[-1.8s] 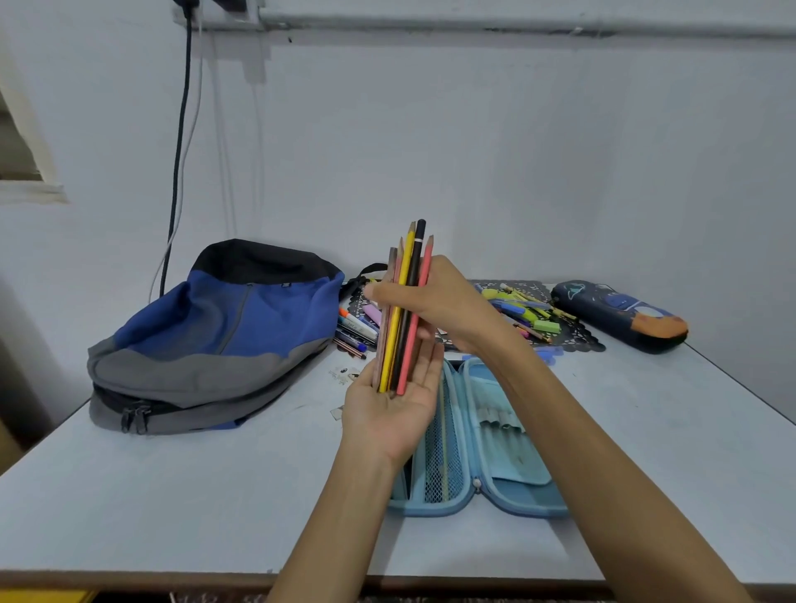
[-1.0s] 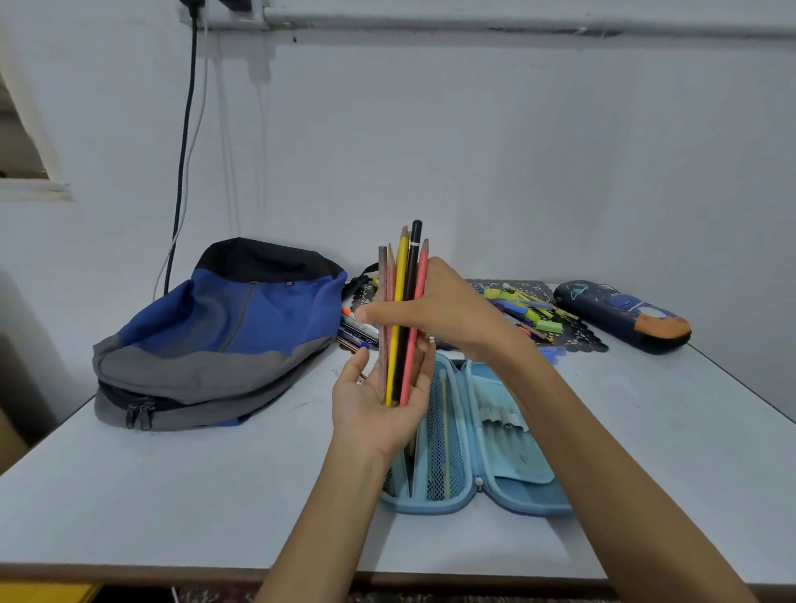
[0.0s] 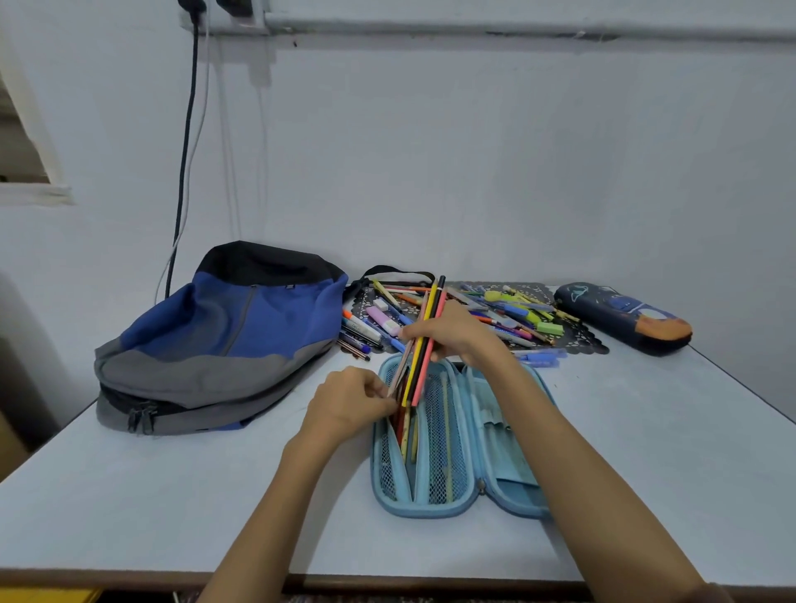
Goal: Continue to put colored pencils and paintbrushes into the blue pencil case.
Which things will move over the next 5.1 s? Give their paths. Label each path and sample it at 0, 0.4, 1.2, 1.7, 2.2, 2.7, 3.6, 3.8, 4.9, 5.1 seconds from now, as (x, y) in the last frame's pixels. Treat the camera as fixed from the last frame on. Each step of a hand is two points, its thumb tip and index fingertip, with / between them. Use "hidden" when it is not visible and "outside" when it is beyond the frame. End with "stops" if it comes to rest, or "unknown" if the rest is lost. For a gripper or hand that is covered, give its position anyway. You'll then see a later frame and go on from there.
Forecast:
bunch of red, yellow and black pencils: (420, 342) (412, 370) (406, 405) (406, 417) (407, 419) (407, 425) stops
left hand: (393, 401)/(388, 400) (392, 402)/(392, 403) (390, 399)/(389, 401) (391, 394)/(387, 400) (389, 391)/(388, 399) (391, 390)/(384, 401) (397, 372)/(387, 380) (400, 368)/(388, 375) (418, 380)/(396, 386) (417, 390)/(396, 386)
right hand: (399, 333)/(414, 331) (390, 362)/(403, 356) (406, 381)/(407, 383) (419, 346)/(412, 340) (394, 364)/(398, 359) (406, 360)/(398, 360) (404, 369)/(406, 369) (403, 375)/(407, 372) (419, 388)/(420, 376) (425, 384)/(421, 376)

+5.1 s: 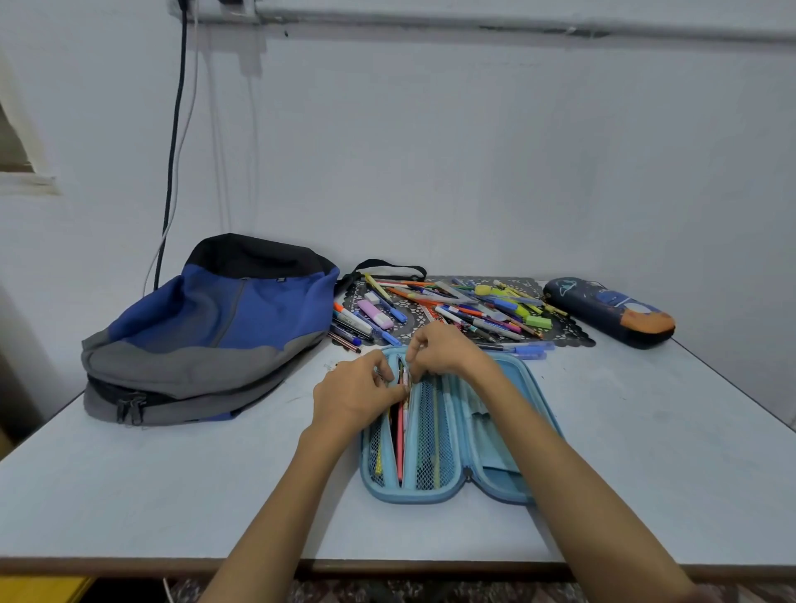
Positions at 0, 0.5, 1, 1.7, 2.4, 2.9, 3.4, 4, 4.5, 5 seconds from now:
bunch of green, blue and brown pencils: hidden hidden hidden hidden hidden hidden hidden (523, 288) (539, 293) (551, 331)
left hand: (407, 381)/(386, 377) (412, 383)/(386, 377) (378, 366)/(385, 367) (348, 390)/(340, 362) stops
right hand: (415, 376)/(411, 367) (420, 372)/(421, 351) (416, 372)/(418, 360) (449, 321)/(446, 327) (516, 320)/(508, 320) (511, 332)/(510, 335) (517, 324)/(507, 327) (528, 287)/(530, 287) (516, 292)/(517, 294) (516, 320)/(523, 327)

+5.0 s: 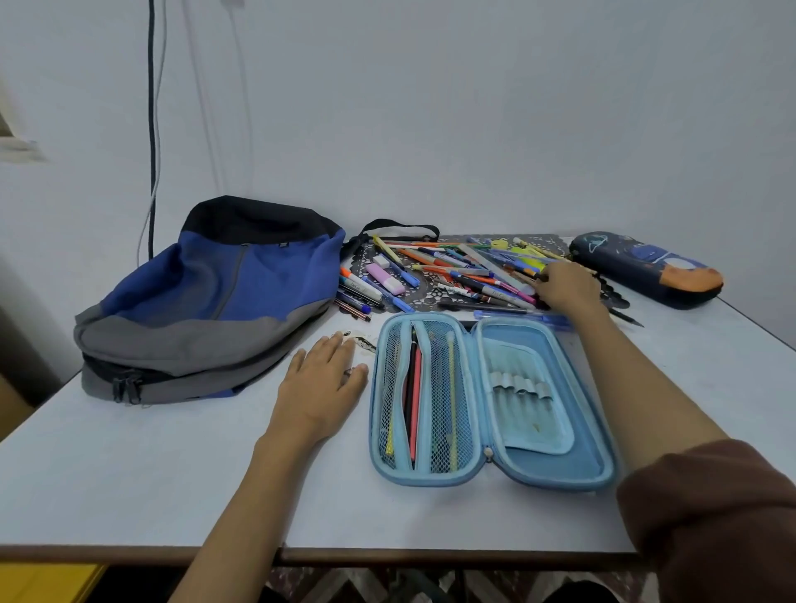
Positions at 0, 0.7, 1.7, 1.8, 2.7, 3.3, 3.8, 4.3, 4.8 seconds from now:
bunch of green, blue and brown pencils: (580, 292) (582, 294) (538, 266) (533, 273) (537, 276) (537, 272) (528, 278) (533, 278) (541, 282)
right hand: (540, 281)/(548, 288) (557, 285)/(555, 287) (527, 267)/(520, 264) (511, 272)/(512, 271) (517, 281)/(524, 284) (501, 286)/(506, 288) (504, 282)/(506, 277) (515, 280)/(511, 278) (508, 276)/(517, 279)

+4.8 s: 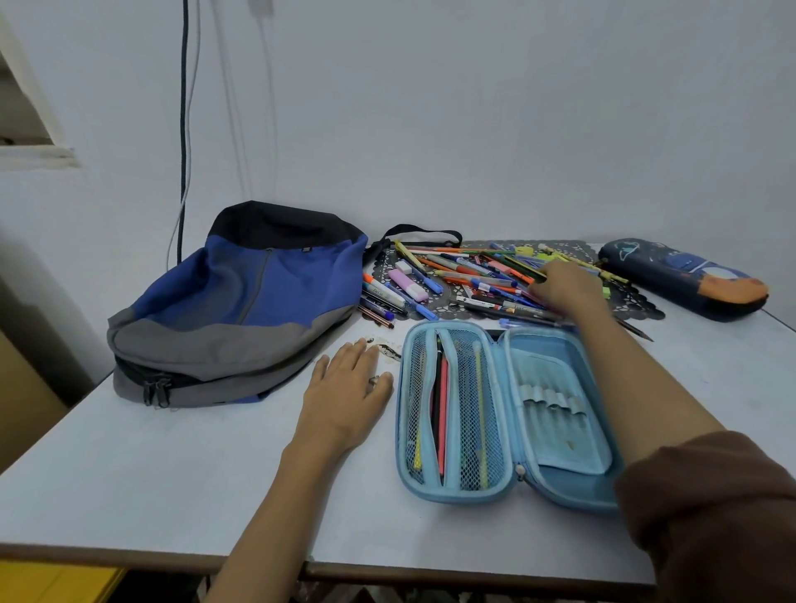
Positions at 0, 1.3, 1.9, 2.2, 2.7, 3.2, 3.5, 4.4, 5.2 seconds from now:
bunch of green, blue and brown pencils: (570, 291) (579, 275) (576, 277) (576, 292) (583, 294) (593, 193) (605, 141) (475, 208) (441, 266)
left hand: (383, 368)/(377, 340) (384, 368)/(377, 340) (383, 367)/(377, 338) (383, 367)/(377, 338) (383, 366)/(377, 337) (384, 366)/(377, 336) (383, 367)/(377, 338) (427, 299)/(460, 284) (434, 315)/(454, 298)
right hand: (535, 284)/(544, 287) (549, 262)/(565, 265) (546, 272)/(550, 272) (537, 287)/(546, 286) (561, 293)/(566, 292) (582, 178)/(580, 183) (592, 115)/(580, 123) (447, 168)/(447, 186) (395, 254)/(402, 255)

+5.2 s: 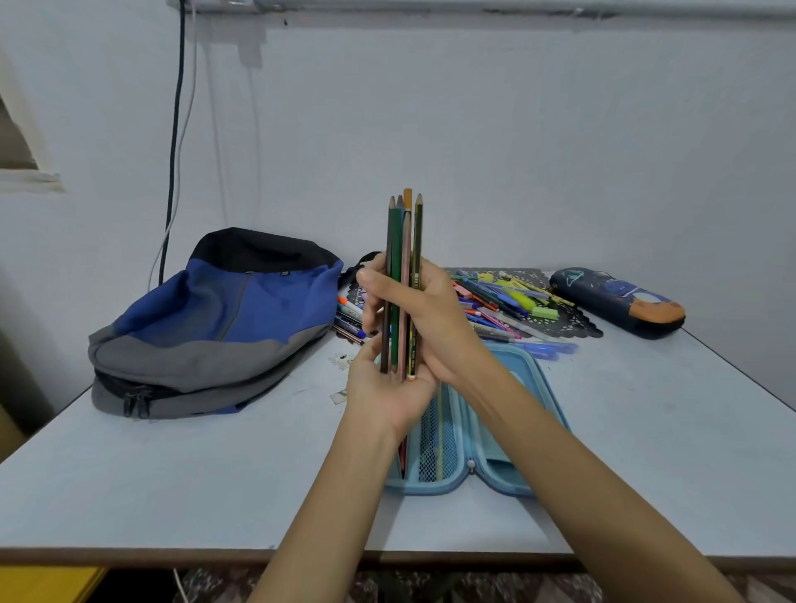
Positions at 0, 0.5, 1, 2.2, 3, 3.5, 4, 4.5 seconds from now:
bunch of green, blue and brown pencils: (402, 286) (403, 296) (399, 292) (404, 369) (405, 383) stops
left hand: (397, 329)/(413, 314) (402, 331)/(416, 319) (398, 324)/(426, 311) (385, 365)/(373, 375) (391, 369)/(373, 377) (398, 373)/(381, 376) (410, 394)/(396, 354) (412, 393)/(416, 354)
right hand: (362, 275)/(368, 276) (375, 241)/(378, 276) (371, 254)/(388, 288) (369, 338)/(395, 346) (389, 371)/(398, 357) (392, 379)/(408, 328) (407, 367)/(415, 342) (412, 392)/(418, 370)

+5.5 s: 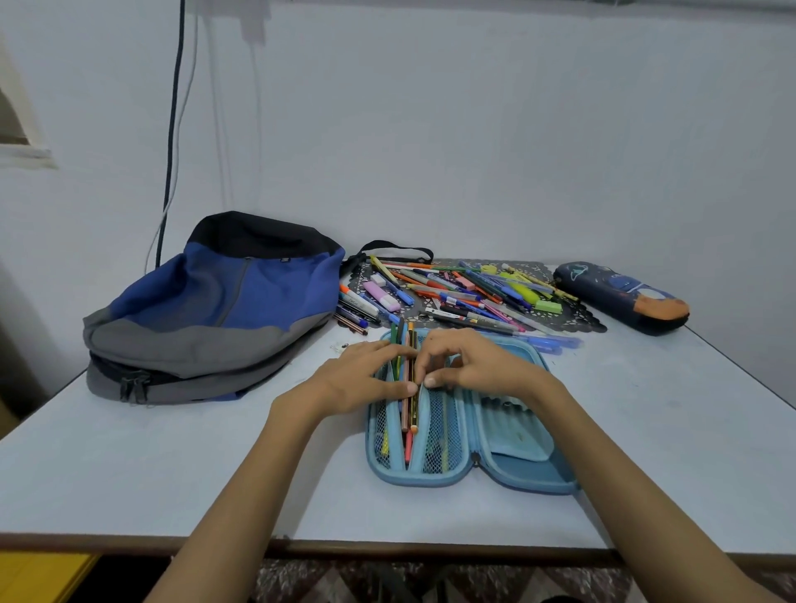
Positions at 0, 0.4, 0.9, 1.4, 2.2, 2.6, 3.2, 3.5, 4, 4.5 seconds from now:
bunch of green, blue and brown pencils: (407, 377) (405, 370) (406, 386) (408, 396) (407, 397) (406, 395) (406, 380) stops
left hand: (418, 384)/(414, 349) (418, 377)/(417, 347) (409, 384)/(419, 332) (412, 365)/(416, 348) (418, 377)/(413, 348) (420, 380)/(419, 361) (412, 344)/(390, 330) (415, 381)/(396, 325) (401, 358)/(407, 330) (417, 368)/(402, 335)
right hand: (421, 380)/(417, 379) (422, 379)/(417, 374) (422, 378)/(420, 372) (422, 381)/(418, 373) (437, 367)/(424, 372) (424, 341)/(416, 341) (422, 345)/(416, 343) (420, 345)/(417, 343) (420, 349)/(416, 346) (427, 350)/(404, 308)

